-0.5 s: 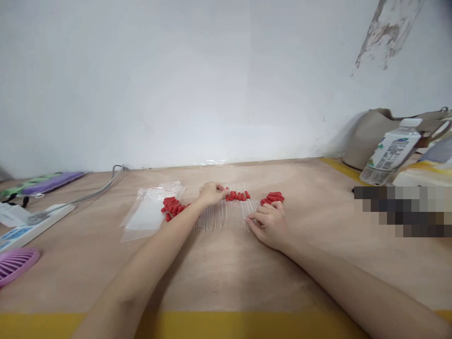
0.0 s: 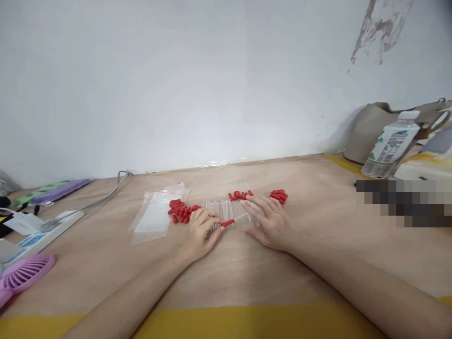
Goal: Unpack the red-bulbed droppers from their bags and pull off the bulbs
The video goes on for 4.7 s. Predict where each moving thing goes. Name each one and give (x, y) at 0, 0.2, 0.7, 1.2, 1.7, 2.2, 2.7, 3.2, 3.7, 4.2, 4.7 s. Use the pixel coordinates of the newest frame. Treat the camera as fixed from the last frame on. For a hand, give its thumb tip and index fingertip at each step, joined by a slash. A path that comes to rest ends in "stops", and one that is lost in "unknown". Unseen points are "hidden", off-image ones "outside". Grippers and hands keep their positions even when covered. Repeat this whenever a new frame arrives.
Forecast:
red rubber bulb: (227, 223) (232, 226) (234, 234) (235, 234) (227, 232) (172, 193) (180, 198) hidden hidden hidden hidden
clear glass dropper tube: (241, 217) (244, 224) (241, 231) (241, 232) (243, 226) (260, 199) (258, 202) hidden hidden hidden hidden
red-bulbed dropper: (231, 195) (231, 195) (231, 195) (231, 195) (231, 195) (231, 195) (231, 195) (231, 195) (231, 195) (231, 194) (221, 176)
left hand: (220, 226)/(222, 223) (225, 229)/(228, 225) (235, 234)/(241, 227) (235, 234)/(240, 230) (227, 231)/(232, 229) (173, 198)/(177, 190) (181, 200)/(178, 196) (190, 199)/(189, 207) (207, 198)/(205, 199) (229, 190)/(225, 189) (222, 183)/(220, 185)
right hand: (247, 225)/(243, 205) (247, 226)/(243, 222) (242, 231)/(241, 231) (243, 232)/(241, 235) (253, 225)/(248, 226) (267, 203)/(264, 202) (258, 208)/(259, 207) (252, 213)/(258, 209) (258, 208)/(260, 210) (262, 205)/(263, 209) (262, 206)/(261, 204)

